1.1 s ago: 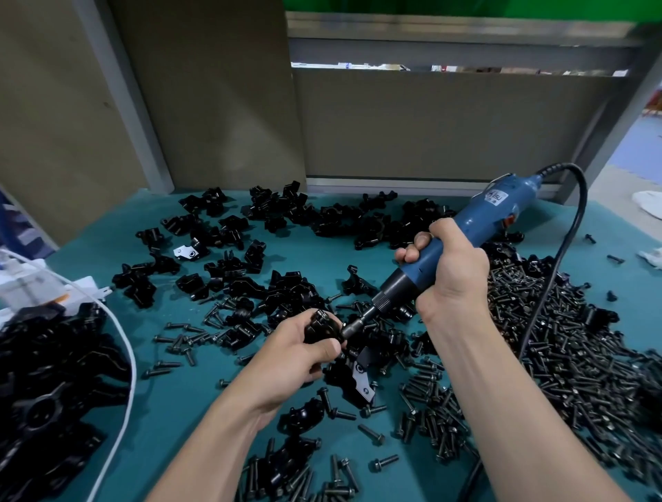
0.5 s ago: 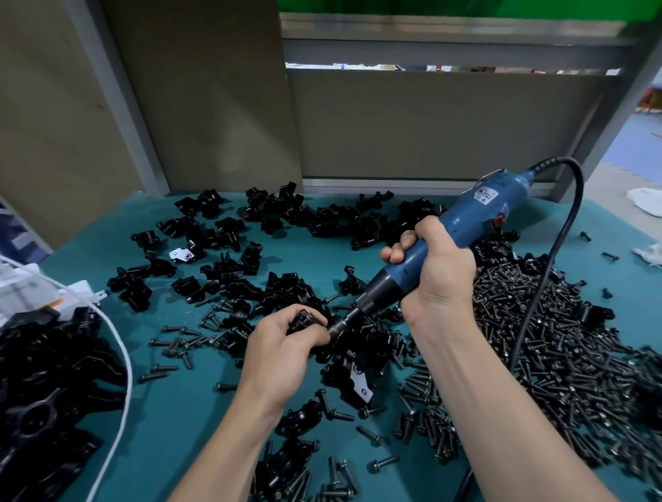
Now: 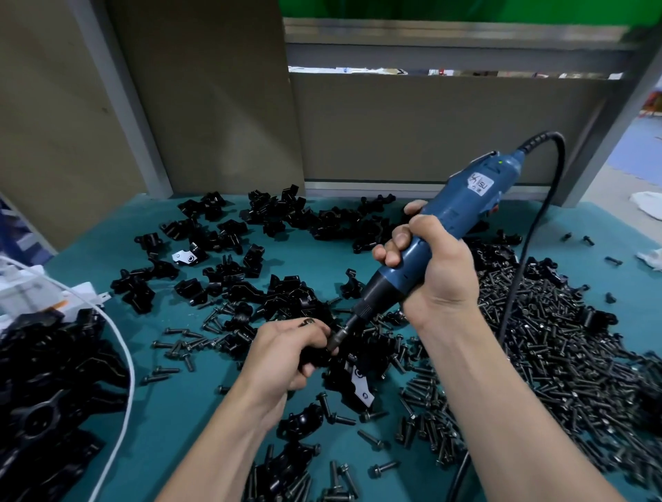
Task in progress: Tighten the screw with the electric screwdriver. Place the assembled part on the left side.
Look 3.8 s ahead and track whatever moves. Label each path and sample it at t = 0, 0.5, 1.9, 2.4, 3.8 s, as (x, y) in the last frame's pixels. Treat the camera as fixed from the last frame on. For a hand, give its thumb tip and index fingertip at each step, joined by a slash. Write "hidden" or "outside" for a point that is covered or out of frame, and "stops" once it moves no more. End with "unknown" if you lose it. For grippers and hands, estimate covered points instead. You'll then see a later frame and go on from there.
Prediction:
blue electric screwdriver: (434, 236) (451, 248) (431, 244) (432, 241) (463, 344)
black clamp part with screws: (313, 347) (314, 329) (301, 335) (304, 337) (255, 316)
left hand: (322, 342)/(334, 342) (336, 341)/(332, 340) (324, 352)/(326, 338) (322, 354)/(323, 343) (246, 298)/(262, 298)
right hand: (399, 226)/(406, 214) (425, 223)/(437, 229) (397, 232)/(410, 234) (393, 233)/(407, 234) (442, 309)/(445, 328)

